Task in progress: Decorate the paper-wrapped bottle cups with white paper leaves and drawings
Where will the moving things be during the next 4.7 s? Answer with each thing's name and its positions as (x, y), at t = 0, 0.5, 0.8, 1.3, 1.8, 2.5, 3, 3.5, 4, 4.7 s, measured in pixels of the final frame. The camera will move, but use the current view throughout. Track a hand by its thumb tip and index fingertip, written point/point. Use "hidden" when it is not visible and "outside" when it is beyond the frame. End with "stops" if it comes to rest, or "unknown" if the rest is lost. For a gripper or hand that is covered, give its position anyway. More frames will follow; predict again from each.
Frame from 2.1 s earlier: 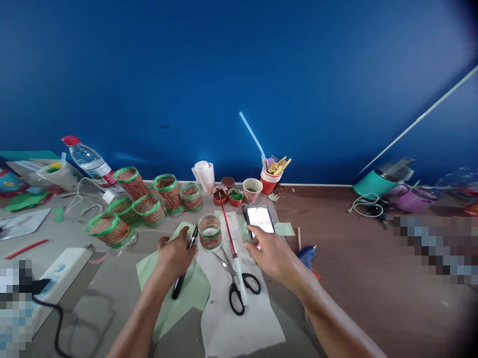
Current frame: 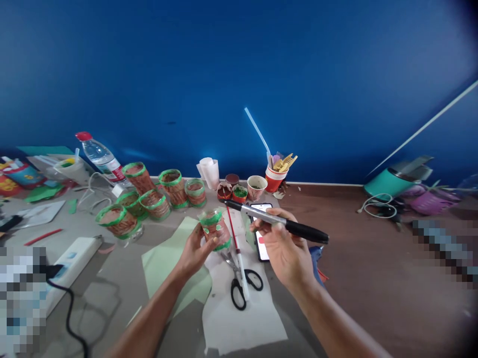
black and silver marker: (275, 221) (280, 243) (271, 243) (268, 245) (269, 244) (271, 244) (274, 244) (278, 244) (278, 255) (283, 248)
black marker cap: (308, 233) (311, 248) (298, 242) (297, 242) (298, 240) (299, 237) (301, 237) (307, 238) (303, 244) (304, 238)
left hand: (218, 236)/(216, 226) (223, 242)/(221, 225) stops
right hand: (277, 224)/(273, 217) (264, 227)/(259, 222) (253, 228)/(251, 227) (249, 230)/(249, 230) (251, 228)/(250, 229) (249, 229)/(250, 230) (250, 228)/(250, 228) (257, 225)/(257, 225) (250, 231)/(249, 229) (253, 227)/(252, 226)

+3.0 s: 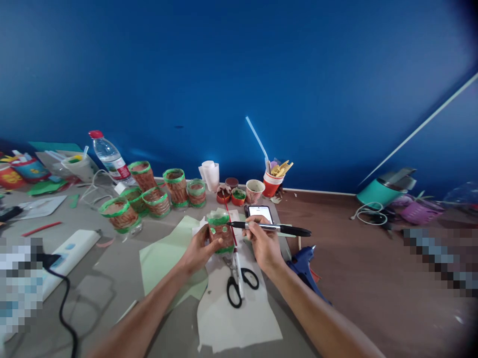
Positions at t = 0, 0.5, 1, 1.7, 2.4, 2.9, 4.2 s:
black and silver marker: (270, 229) (273, 226) (269, 231) (273, 227) (269, 224) (267, 225) (259, 224)
black marker cap: (296, 231) (300, 231) (296, 235) (297, 231) (295, 227) (293, 229) (287, 239)

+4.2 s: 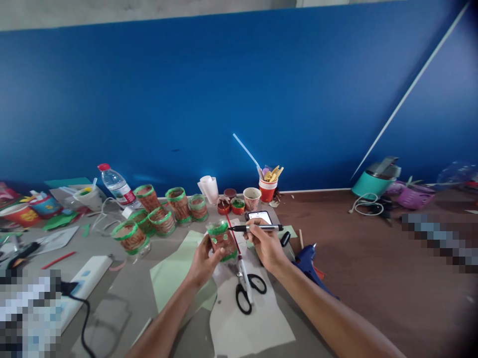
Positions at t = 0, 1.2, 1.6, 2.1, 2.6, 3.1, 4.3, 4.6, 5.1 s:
black and silver marker: (256, 229) (250, 235) (252, 234) (252, 235) (249, 239) (249, 240) (247, 242) (244, 247) (245, 247)
right hand: (248, 226)/(248, 227) (243, 234)/(242, 233) (244, 232)/(243, 233) (244, 233)/(243, 232) (240, 237)/(238, 237) (240, 237)/(238, 237) (238, 240)/(236, 238) (233, 246)/(231, 243) (234, 245)/(233, 243)

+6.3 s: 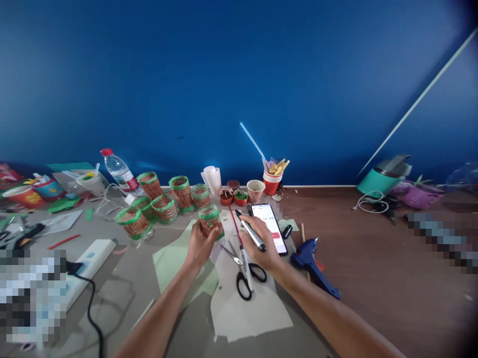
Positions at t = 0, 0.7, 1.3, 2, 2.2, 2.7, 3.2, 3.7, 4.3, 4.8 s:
black and silver marker: (251, 232) (253, 227) (267, 204) (284, 214) (288, 216) (294, 204) (244, 232) (263, 225) (257, 234) (269, 232)
black marker cap: (287, 232) (287, 232) hidden hidden hidden (276, 208) (224, 241) (205, 225) (219, 245) (223, 242)
left hand: (219, 226)/(212, 229) (219, 229)/(210, 219) (200, 222)/(193, 210) (182, 222)/(185, 212) (183, 221)/(185, 212) (199, 231)/(191, 217) (218, 250)/(219, 235) (200, 231)/(201, 225) (227, 249)/(221, 242) (227, 246)/(223, 241)
right hand: (243, 231)/(240, 219) (248, 228)/(249, 207) (257, 210)/(260, 193) unknown

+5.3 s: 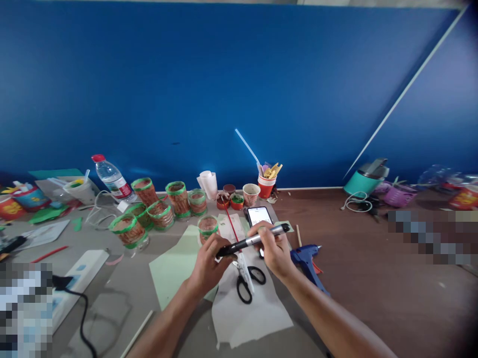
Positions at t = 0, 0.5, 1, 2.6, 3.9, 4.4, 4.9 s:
black and silver marker: (255, 240) (250, 246) (240, 242) (220, 256) stops
black marker cap: (227, 251) (232, 255) (230, 255) (218, 268) stops
small pale green paper piece: (285, 226) (285, 226) (285, 226) hidden (230, 225) (210, 288) (210, 288)
left hand: (232, 251)/(230, 250) (234, 257)/(235, 253) (220, 259)/(219, 237) (219, 235)/(201, 216) unknown
right hand: (260, 227)/(251, 241) (249, 233)/(241, 249) (238, 227)/(237, 240) (260, 225)/(257, 214) (239, 223)/(239, 222) (238, 231)/(235, 223) (296, 263)/(297, 251)

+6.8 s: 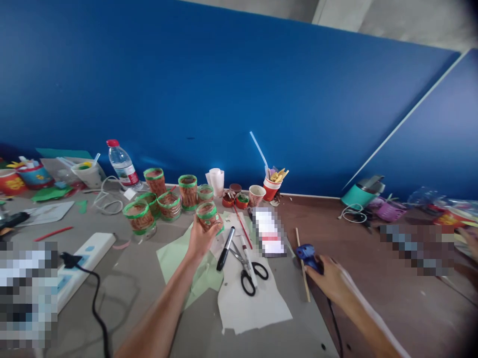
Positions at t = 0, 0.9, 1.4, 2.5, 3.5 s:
blue hot glue gun: (309, 259) (262, 216) (256, 222) (253, 229) (252, 230)
right hand: (309, 264)/(313, 263) (257, 232)/(248, 228) (250, 236)/(246, 236) (245, 241)/(245, 244) (241, 242)/(244, 246)

